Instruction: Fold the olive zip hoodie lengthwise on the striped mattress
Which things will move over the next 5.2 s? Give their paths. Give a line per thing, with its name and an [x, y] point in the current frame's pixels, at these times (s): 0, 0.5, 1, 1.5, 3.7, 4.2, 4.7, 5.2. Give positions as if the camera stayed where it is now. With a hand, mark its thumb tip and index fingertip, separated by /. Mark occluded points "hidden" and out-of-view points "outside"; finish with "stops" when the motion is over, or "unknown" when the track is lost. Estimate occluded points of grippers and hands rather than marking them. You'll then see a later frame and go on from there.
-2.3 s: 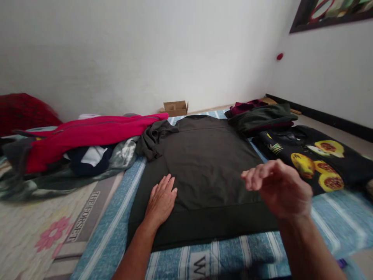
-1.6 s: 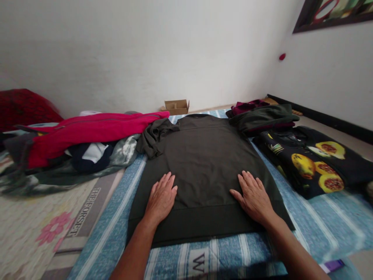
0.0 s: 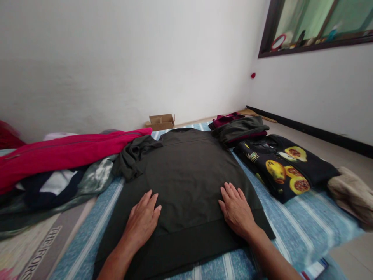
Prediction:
olive zip hoodie: [185, 185] [185, 185] [185, 185] [185, 185] [204, 168] [179, 175] [177, 173] [176, 183]
left hand: [157, 206]/[157, 196] [205, 179]/[203, 171] [216, 172]/[207, 163] [215, 172]/[207, 164] [217, 108]/[217, 108] [161, 131]/[164, 127] [157, 129]/[161, 124] [155, 136]/[160, 133]

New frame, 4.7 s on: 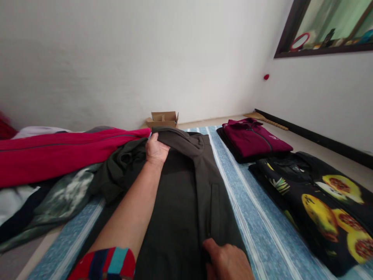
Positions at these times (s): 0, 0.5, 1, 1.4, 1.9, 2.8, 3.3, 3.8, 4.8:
olive zip hoodie: [178, 196] [175, 209] [177, 202] [177, 208] [173, 235] [170, 235] [171, 238] stops
left hand: [157, 133]/[163, 128] [153, 142]/[161, 138] [155, 156]/[160, 155] [162, 163]/[166, 161] [191, 219]/[190, 221] outside/[205, 233] outside outside outside
right hand: [218, 268]/[207, 255] [217, 269]/[210, 263] [226, 275]/[221, 269] outside/[246, 279] outside outside outside outside outside

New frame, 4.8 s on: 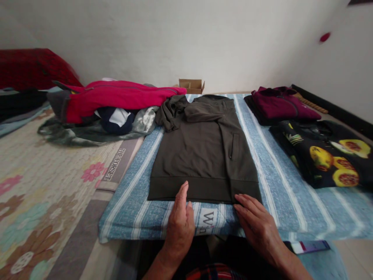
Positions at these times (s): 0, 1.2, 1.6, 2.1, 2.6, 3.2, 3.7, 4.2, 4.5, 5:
left hand: [189, 204]/[188, 184] [188, 207]/[189, 186] [190, 210]/[195, 192] [190, 209]/[195, 195] [193, 211]/[201, 198] [199, 213]/[203, 200] [199, 213]/[207, 201] [200, 212]/[208, 202] [201, 214]/[208, 203] [203, 216]/[209, 204]

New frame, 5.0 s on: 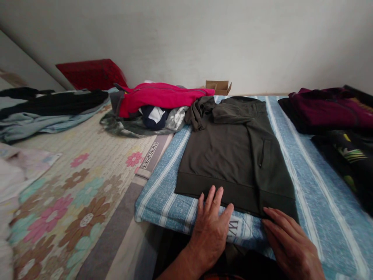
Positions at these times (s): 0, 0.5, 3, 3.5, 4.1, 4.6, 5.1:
olive zip hoodie: [230, 152] [230, 152] [230, 152] [230, 152] [218, 133] [216, 141] [214, 146]
left hand: [226, 218]/[233, 207] [225, 217]/[232, 205] [266, 141]/[268, 141] [268, 141]/[264, 135] [274, 142]/[267, 136] stops

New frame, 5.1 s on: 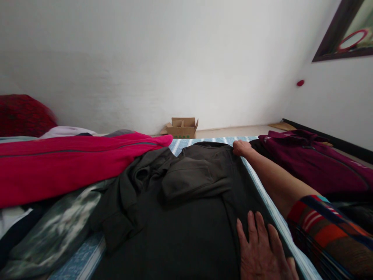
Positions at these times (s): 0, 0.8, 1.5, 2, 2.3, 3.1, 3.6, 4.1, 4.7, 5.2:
olive zip hoodie: [190, 214] [190, 223] stops
left hand: [298, 260]/[275, 225] [294, 257]/[268, 222] [288, 249]/[268, 217] [287, 268]/[267, 226] outside/[262, 246] outside/[263, 253] outside/[263, 255] outside/[265, 256] outside/[262, 254] outside/[260, 251]
right hand: [231, 151]/[234, 148] [229, 161]/[228, 159] [238, 185]/[235, 175] outside/[281, 265] outside outside outside outside outside outside

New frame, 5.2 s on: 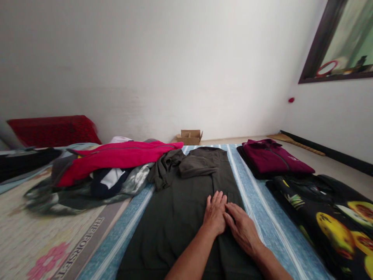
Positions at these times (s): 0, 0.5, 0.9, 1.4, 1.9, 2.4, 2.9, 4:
olive zip hoodie: [193, 202] [193, 202] [193, 202] [193, 202] [193, 202] [193, 202] [193, 202] [192, 194]
left hand: [227, 210]/[226, 197] [227, 210]/[226, 196] [227, 210]/[226, 196] [227, 209]/[226, 196] [228, 211]/[227, 197] [215, 188]/[215, 182] [215, 188]/[218, 185] [201, 167]/[199, 167]
right hand: [226, 215]/[222, 206] [226, 214]/[222, 206] [226, 214]/[222, 206] [227, 213]/[222, 205] [229, 213]/[225, 209] [228, 214]/[224, 214] stops

